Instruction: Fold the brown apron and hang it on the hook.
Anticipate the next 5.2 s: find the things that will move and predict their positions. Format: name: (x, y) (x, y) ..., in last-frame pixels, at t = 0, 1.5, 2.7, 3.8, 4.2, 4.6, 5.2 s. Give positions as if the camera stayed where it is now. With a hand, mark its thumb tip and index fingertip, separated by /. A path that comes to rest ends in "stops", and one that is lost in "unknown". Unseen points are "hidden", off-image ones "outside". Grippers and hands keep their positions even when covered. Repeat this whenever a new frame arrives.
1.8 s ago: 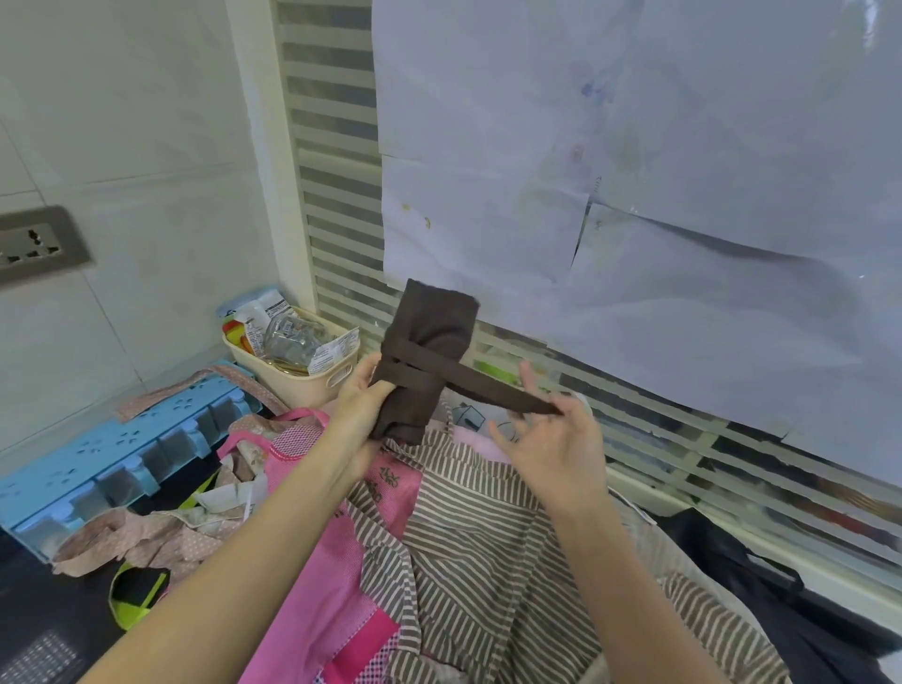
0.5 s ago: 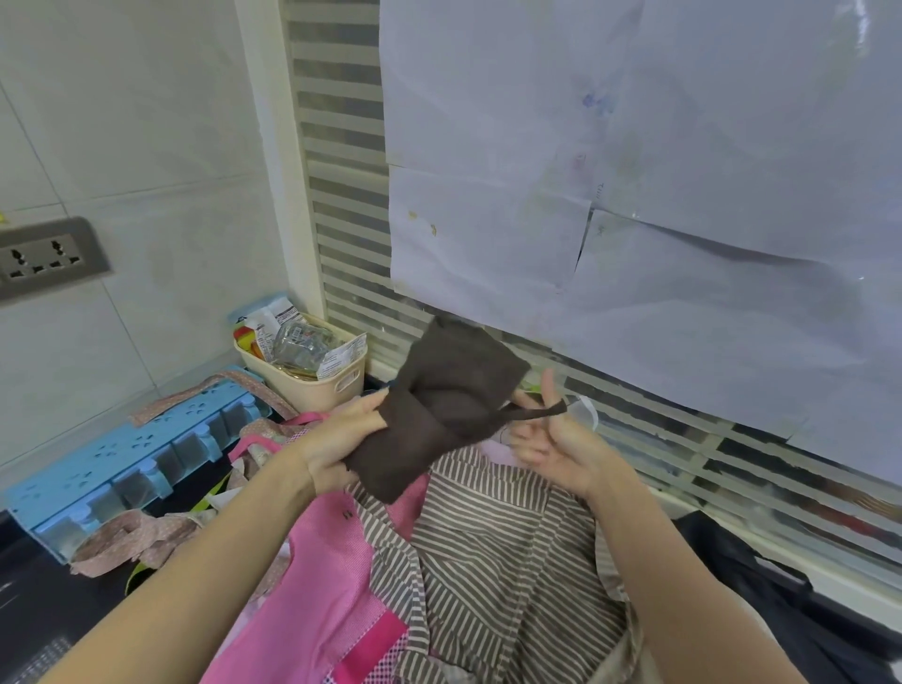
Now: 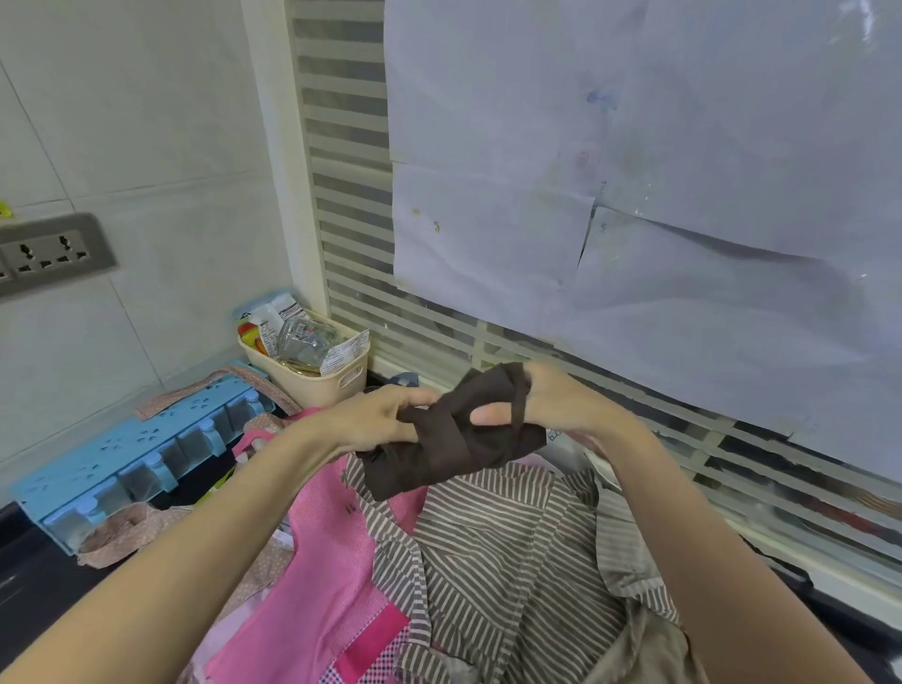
dark brown apron: (448, 436) (508, 399) (518, 345) (615, 198) outside outside outside
left hand: (439, 444)/(460, 424) (477, 327)/(489, 340) (493, 347)/(499, 316) (570, 243)/(546, 193) outside outside outside
right hand: (467, 418)/(469, 402) (518, 356)/(501, 370) (529, 302)/(526, 313) (627, 155)/(644, 187) outside outside outside

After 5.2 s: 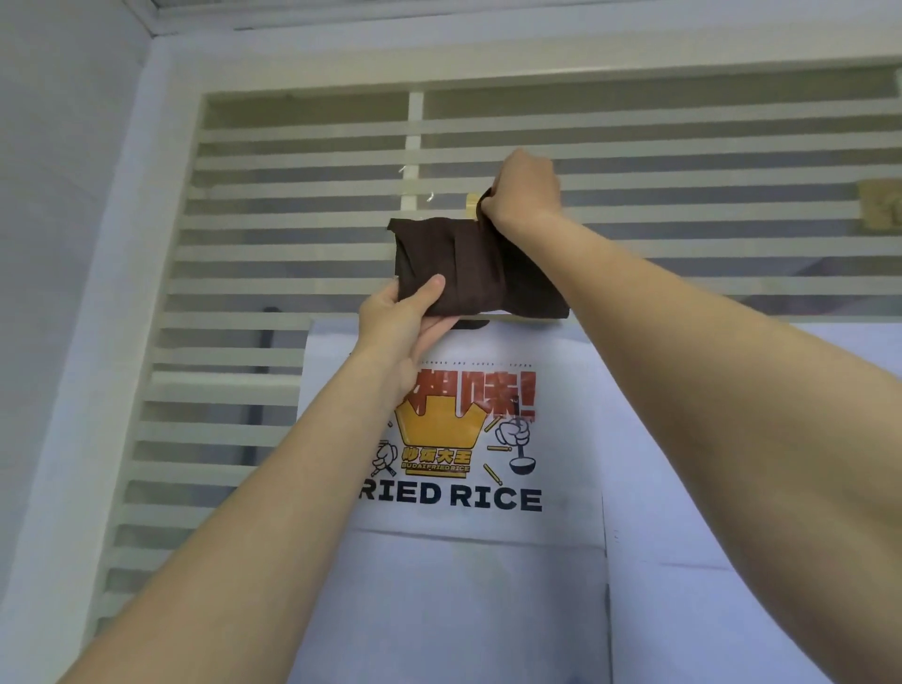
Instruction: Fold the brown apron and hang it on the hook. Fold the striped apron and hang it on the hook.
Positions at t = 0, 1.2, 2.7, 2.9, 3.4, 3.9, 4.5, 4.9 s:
dark brown apron: (476, 269) (489, 316) hidden hidden hidden (660, 427) stops
left hand: (443, 279)/(432, 273) (428, 304)/(420, 238) unknown
right hand: (503, 194)/(500, 203) (515, 287)/(518, 263) unknown

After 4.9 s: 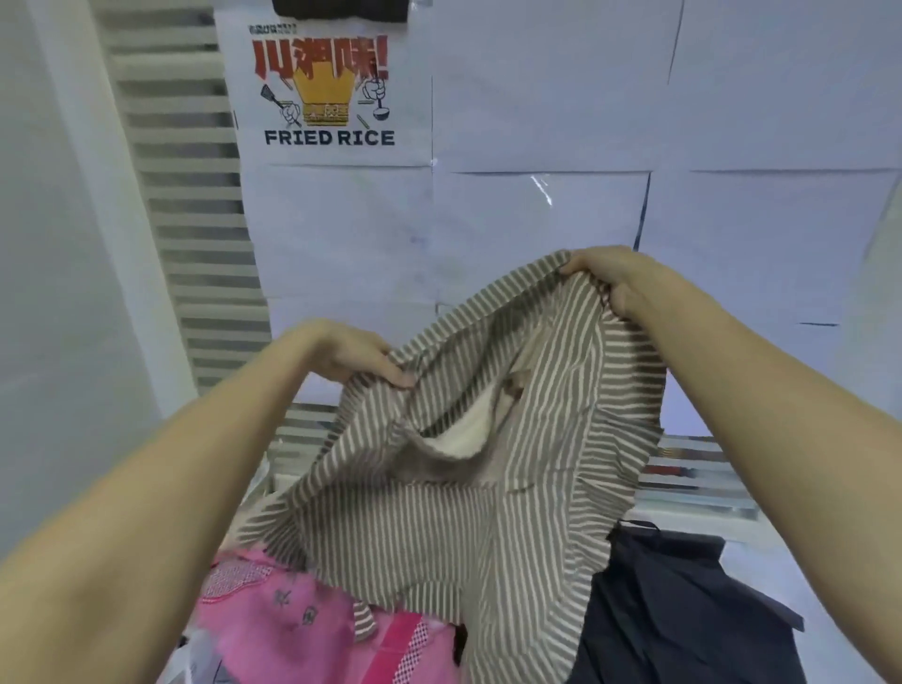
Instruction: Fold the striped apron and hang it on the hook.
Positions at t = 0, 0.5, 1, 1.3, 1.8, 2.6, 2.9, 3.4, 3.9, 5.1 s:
striped apron: (493, 472) (585, 441) (616, 620) (606, 680) (596, 674) (524, 648) (459, 653) (497, 634) (514, 647) (507, 613)
left hand: (414, 387)/(408, 390) (422, 375)/(409, 371) (508, 579)/(496, 571) (504, 634)/(472, 583) (497, 579)/(502, 565) (342, 525)/(342, 535) (280, 497)/(278, 486) (339, 558)/(348, 524) (338, 588)/(342, 581) (499, 666)/(468, 613)
right hand: (559, 278)/(555, 274) (455, 381)/(412, 359) (470, 662)/(448, 616) (552, 585)/(543, 567) (551, 504)/(549, 507) (431, 415)/(431, 425) (256, 482)/(239, 459) (439, 679)/(457, 627) (577, 615)/(574, 608) (577, 613)/(582, 571)

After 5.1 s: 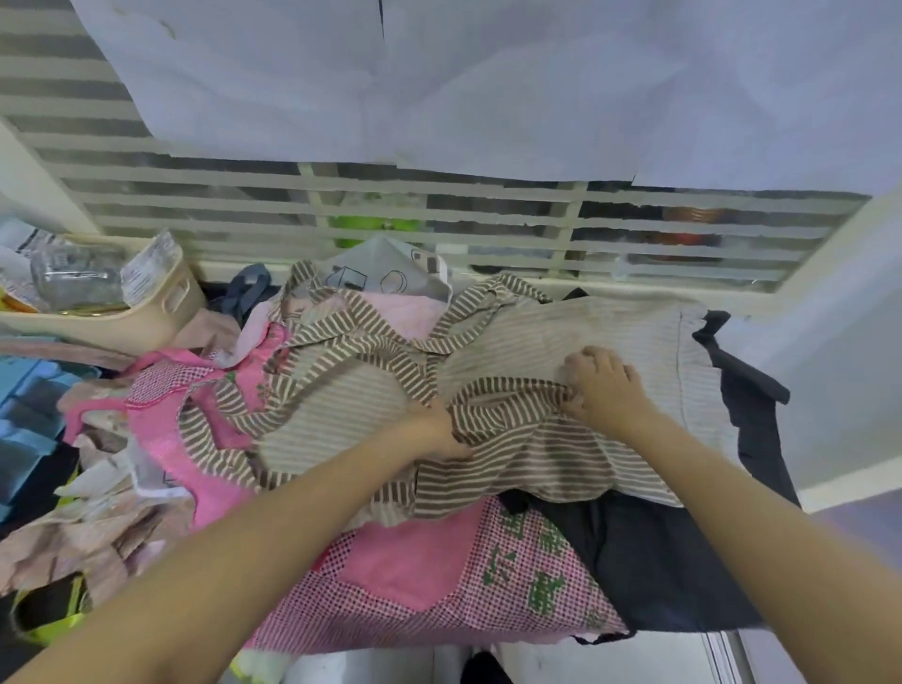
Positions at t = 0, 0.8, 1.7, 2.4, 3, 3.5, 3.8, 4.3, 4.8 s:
striped apron: (486, 402) (509, 410) (528, 436) (525, 430) (532, 425) (513, 420) (499, 422) (520, 408) (528, 420)
left hand: (477, 451)/(443, 402) (426, 419)/(410, 406) (467, 435)/(466, 420) (528, 297)/(536, 293) (526, 308)/(511, 290) (486, 299)/(465, 297) (456, 275)/(444, 280) (428, 255)/(420, 256) (450, 301)/(453, 287)
right hand: (562, 398)/(572, 357) (636, 472)/(667, 435) (627, 468)/(607, 431) (557, 314)/(557, 280) (563, 310)/(545, 295) (520, 318)/(555, 311) (534, 343)/(540, 359) (587, 278)/(608, 274) (675, 280)/(665, 271)

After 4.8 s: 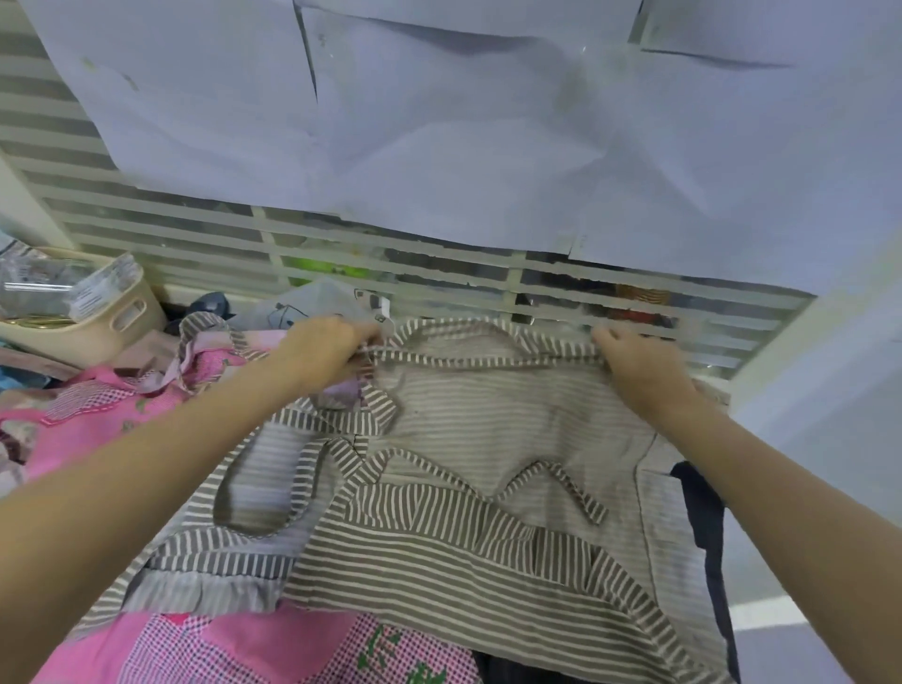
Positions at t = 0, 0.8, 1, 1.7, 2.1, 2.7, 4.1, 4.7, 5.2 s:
striped apron: (430, 487) (452, 513) (451, 514) (447, 498) (452, 499) (441, 542) (418, 579) (406, 530) (377, 505)
left hand: (367, 354)/(375, 339) (348, 506)/(384, 469) (406, 450)/(413, 435) (388, 375)/(384, 372) (389, 411)/(396, 387) (317, 495)/(349, 468) (388, 505)/(361, 525) (226, 450)/(206, 411) (126, 473)/(112, 488)
right hand: (603, 357)/(594, 346) (602, 542)/(603, 515) (595, 564)/(600, 507) (612, 420)/(608, 426) (599, 423)/(599, 421) (631, 564)/(622, 559) (535, 495)/(549, 520) (445, 474)/(455, 469) (206, 527)/(189, 474)

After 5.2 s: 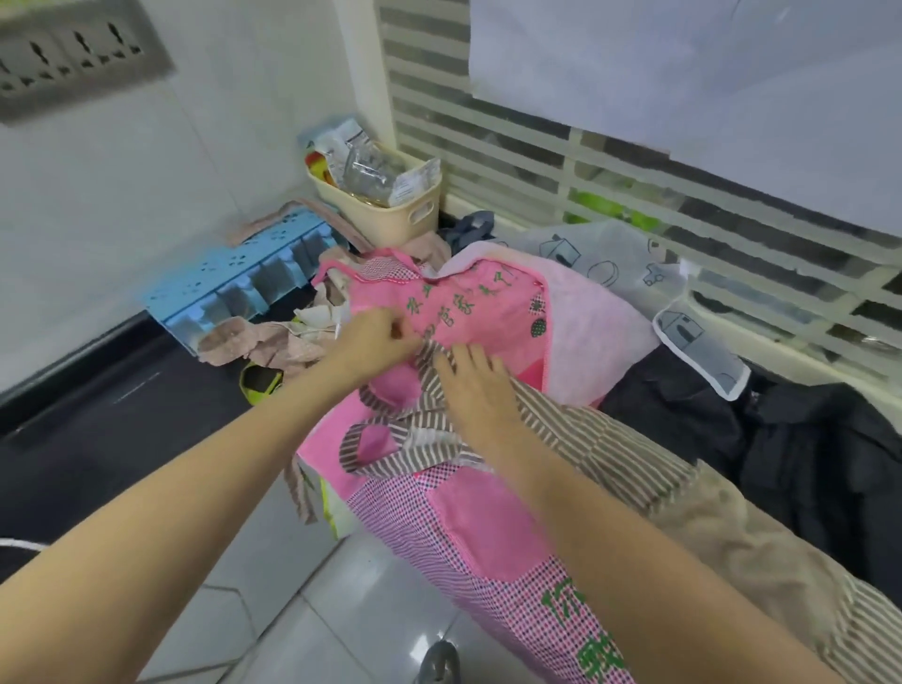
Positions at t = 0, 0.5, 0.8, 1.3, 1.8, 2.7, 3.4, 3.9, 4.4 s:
striped apron: (606, 458) (549, 479) (559, 459) (563, 453) (591, 443) (544, 404) (528, 376) (541, 362) (538, 357)
left hand: (415, 337)/(406, 344) (412, 279)/(410, 274) (369, 179)/(390, 167) (435, 332)/(449, 329) (321, 399)/(339, 384) (358, 280)/(363, 274) (433, 290)/(430, 297) (461, 194)/(457, 198) (447, 201)/(452, 186)
right hand: (445, 406)/(445, 358) (445, 400)/(466, 340) (515, 370)/(518, 353) (493, 272)/(500, 281) (463, 402)/(460, 374) (484, 252)/(472, 265) (471, 268)/(485, 267) (539, 201)/(544, 203) (530, 200)/(539, 199)

